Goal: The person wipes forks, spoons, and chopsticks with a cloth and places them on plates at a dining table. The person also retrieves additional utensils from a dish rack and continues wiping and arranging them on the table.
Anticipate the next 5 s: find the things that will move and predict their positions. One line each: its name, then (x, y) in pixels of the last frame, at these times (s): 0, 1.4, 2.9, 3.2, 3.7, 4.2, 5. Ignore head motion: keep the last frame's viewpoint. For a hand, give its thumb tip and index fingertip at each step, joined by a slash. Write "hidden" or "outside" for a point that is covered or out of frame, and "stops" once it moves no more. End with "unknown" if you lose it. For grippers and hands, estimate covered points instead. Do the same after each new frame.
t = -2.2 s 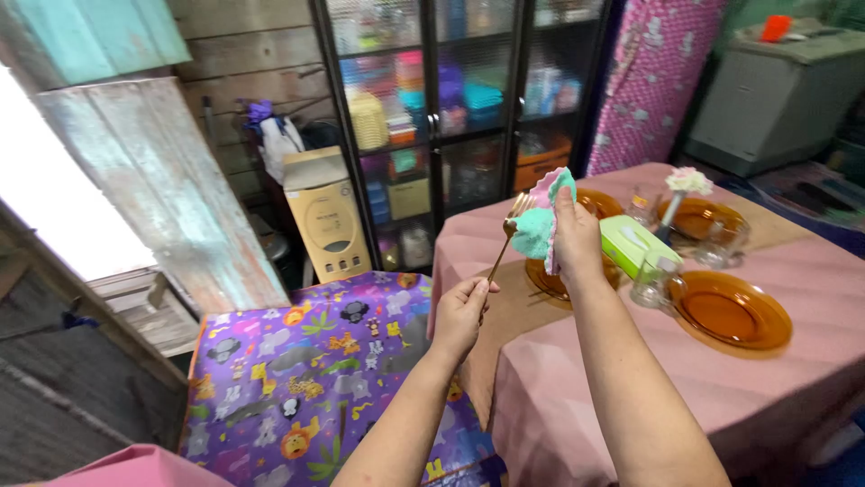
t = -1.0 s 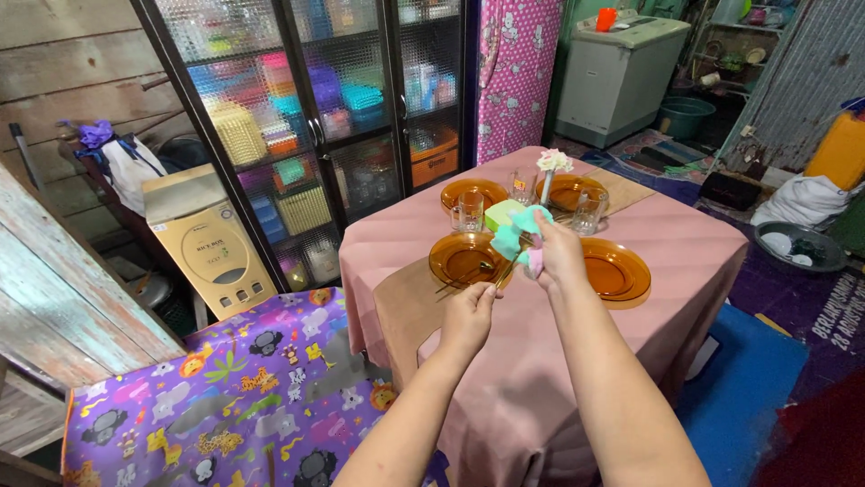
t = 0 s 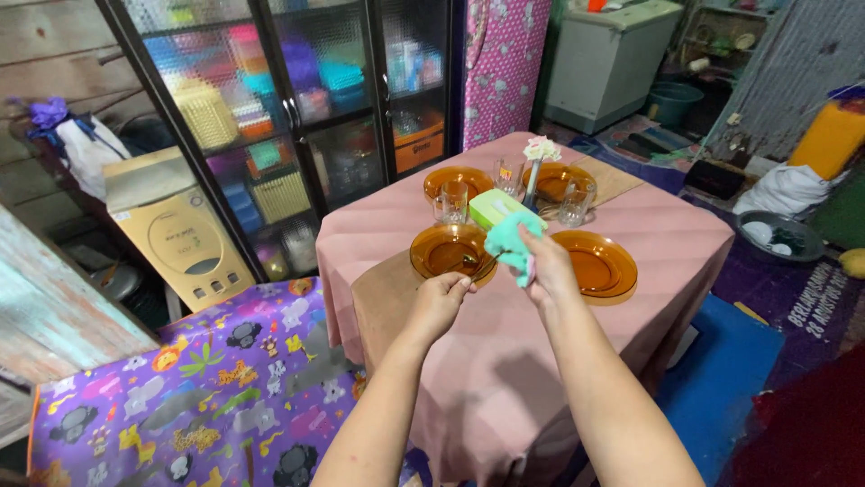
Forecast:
gold fork: (484, 265) (475, 243) (473, 250) (463, 254) (457, 253) (466, 242) (467, 244)
green and pink cloth: (515, 243) (516, 231) (489, 229) (476, 233) (468, 241) stops
left hand: (466, 282)/(475, 289) (456, 263)/(468, 267) (459, 266)/(470, 273) (452, 263)/(465, 270) stops
right hand: (519, 225)/(518, 228) (527, 208)/(519, 216) (491, 209)/(494, 214) (472, 216)/(477, 219) (468, 231)/(470, 236) stops

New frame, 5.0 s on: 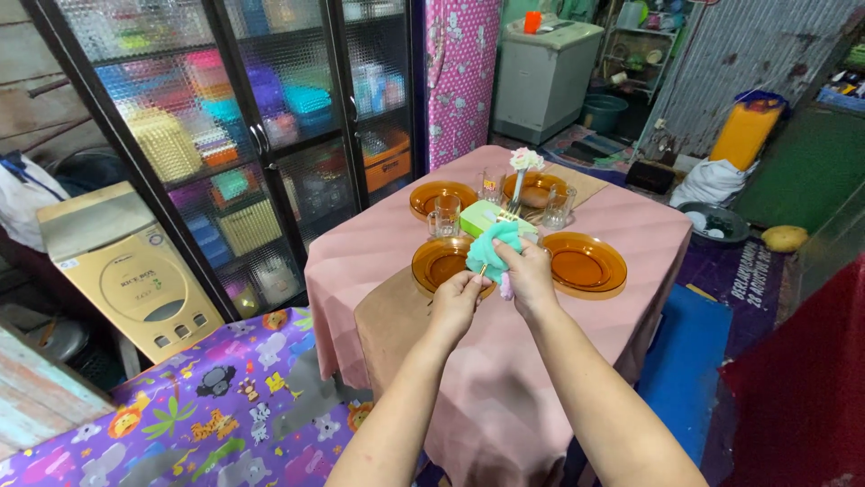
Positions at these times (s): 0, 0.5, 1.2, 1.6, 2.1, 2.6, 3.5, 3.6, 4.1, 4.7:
gold fork: (491, 257) (477, 241) (466, 243) (472, 239) (487, 232) (489, 235) (462, 231) (456, 235) (444, 227) (439, 214)
green and pink cloth: (496, 252) (476, 234) (459, 238) (466, 233) (481, 229) (485, 229) (463, 224) (446, 226) (439, 205) (426, 205)
left hand: (477, 278)/(489, 282) (464, 261)/(474, 266) (447, 264)/(458, 272) (456, 259)/(465, 268) (468, 256)/(478, 263) (467, 256)/(477, 266) (439, 253)/(446, 265) (438, 249)/(446, 260) (420, 250)/(430, 260) (417, 242)/(425, 253)
right hand: (496, 239)/(494, 243) (477, 226)/(476, 233) (462, 229)/(461, 237) (469, 226)/(467, 233) (483, 221)/(482, 227) (489, 222)/(488, 228) (468, 215)/(469, 219) (449, 218)/(452, 221) (439, 191)/(443, 196) (428, 197)/(429, 203)

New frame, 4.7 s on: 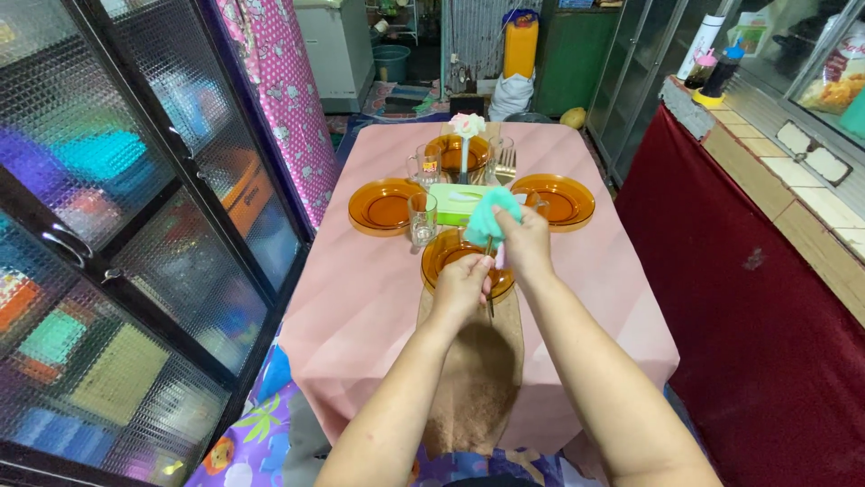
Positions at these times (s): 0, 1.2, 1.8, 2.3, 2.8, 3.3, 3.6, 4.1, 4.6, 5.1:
gold fork: (495, 221) (494, 230) (497, 229) (499, 226) (499, 208) (502, 217) (500, 220) (500, 200) (490, 185) (473, 215)
green and pink cloth: (492, 218) (519, 190) (529, 189) (528, 187) (558, 165) (528, 175) (531, 179) (492, 212) (495, 226) (481, 239)
left hand: (486, 261)/(497, 268) (478, 262)/(486, 271) (477, 260)/(481, 264) (479, 259)/(486, 265) (470, 253)/(479, 261) (480, 254)/(488, 260) (475, 252)/(484, 260) (484, 243)/(490, 246) (475, 246)/(478, 255) (474, 207)/(470, 207)
right hand: (494, 208)/(492, 213) (514, 175)/(521, 176) (530, 170)/(529, 178) (523, 167)/(523, 173) (553, 157)/(571, 140) (534, 158)/(567, 151) (536, 160)/(549, 162) (504, 186)/(503, 188) (488, 211)/(487, 200) (473, 230)/(468, 220)

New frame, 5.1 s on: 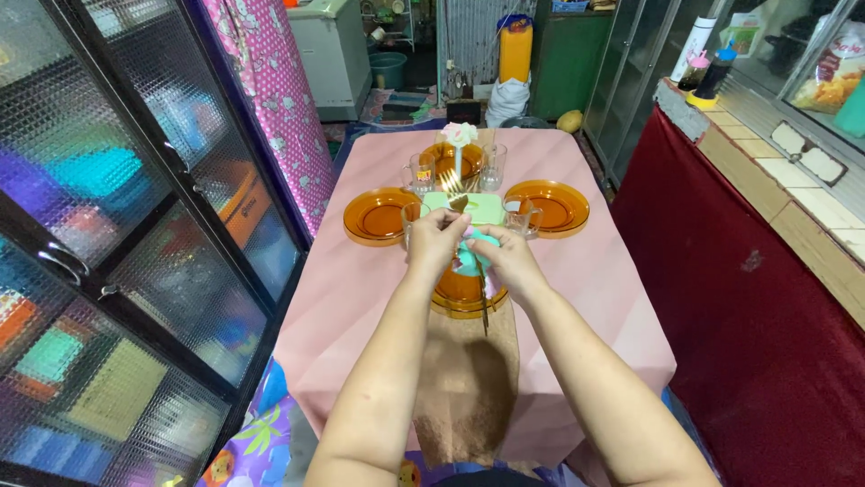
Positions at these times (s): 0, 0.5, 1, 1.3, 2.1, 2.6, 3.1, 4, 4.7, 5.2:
gold fork: (466, 227) (441, 230) (455, 231) (474, 224) (479, 181) (502, 196) (498, 204) (484, 213) (499, 216) (488, 219)
green and pink cloth: (474, 253) (487, 267) (485, 258) (493, 256) (501, 245) (533, 163) (512, 164) (506, 183) (535, 168) (517, 183)
left hand: (467, 219)/(464, 219) (433, 214)/(429, 218) (450, 217)/(447, 220) (480, 211)/(477, 213) (489, 195)/(493, 197) (497, 215)/(503, 222) (488, 227)/(498, 234) (474, 234)/(484, 243) (484, 240)/(492, 247) (480, 233)/(489, 241)
right hand: (466, 244)/(461, 234) (482, 272)/(480, 260) (482, 264)/(481, 250) (481, 246)/(479, 242) (491, 236)/(487, 228) (518, 169)/(517, 157) (503, 164)/(504, 155) (533, 160)/(532, 166) (540, 150)/(548, 151) (514, 160)/(518, 161)

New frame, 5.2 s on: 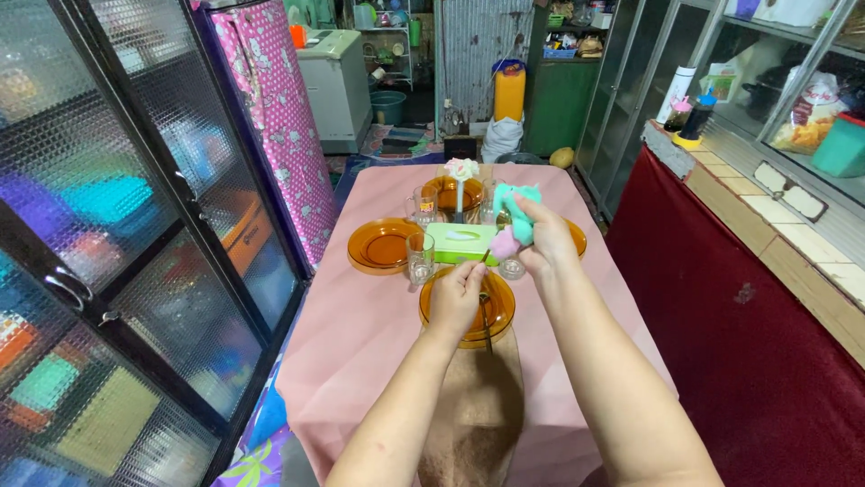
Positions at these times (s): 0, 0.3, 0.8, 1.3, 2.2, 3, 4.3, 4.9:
gold fork: (488, 252) (491, 245) (496, 239) (509, 242) (502, 207) (470, 224) (468, 228) (470, 244)
green and pink cloth: (515, 218) (516, 217) (509, 221) (531, 213) (494, 242) (488, 261) (497, 280) (522, 246)
left hand: (480, 265)/(489, 273) (480, 265)/(489, 271) (483, 271)/(494, 284) (489, 275)/(499, 286) (488, 270)/(496, 279) (470, 211)/(465, 213) (471, 212)/(466, 212) (475, 222)/(471, 219)
right hand: (512, 196)/(516, 197) (510, 194)/(514, 194) (513, 201)/(513, 205) (524, 187)/(527, 190) (486, 230)/(489, 234) (483, 263)/(482, 259) (490, 277)/(487, 266) (517, 233)/(516, 237)

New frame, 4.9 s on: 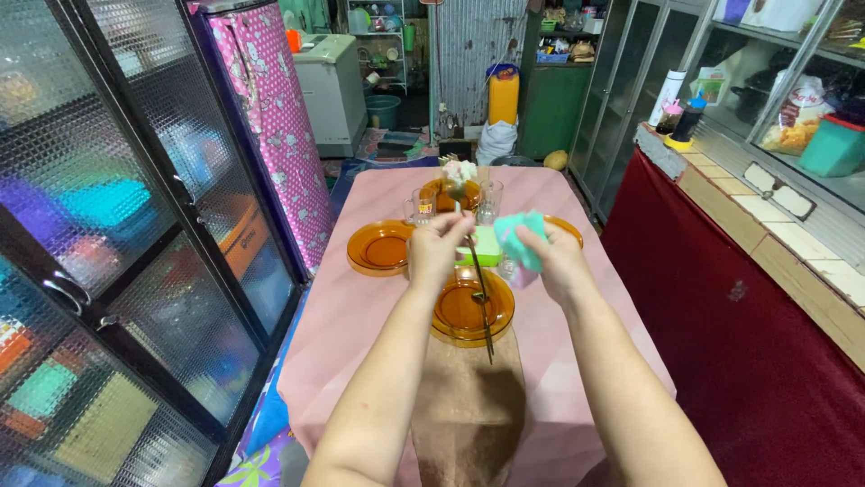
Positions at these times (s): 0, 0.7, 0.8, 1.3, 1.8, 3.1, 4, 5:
gold fork: (469, 241) (484, 281) (481, 275) (478, 281) (471, 261) (470, 327) (472, 326) (471, 320)
green and pink cloth: (520, 242) (523, 213) (514, 217) (528, 226) (487, 322) (487, 391) (489, 376) (486, 375)
left hand: (473, 219)/(469, 216) (490, 272)/(491, 266) (486, 268)/(485, 261) (485, 271)/(484, 267) (476, 252)/(473, 247) (477, 354)/(475, 350) stops
right hand: (515, 229)/(514, 233) (517, 190)/(519, 194) (511, 195)/(513, 199) (519, 207)/(526, 209) (469, 313)/(479, 314) (473, 369)/(481, 373) (484, 360)/(489, 364) (481, 357)/(486, 361)

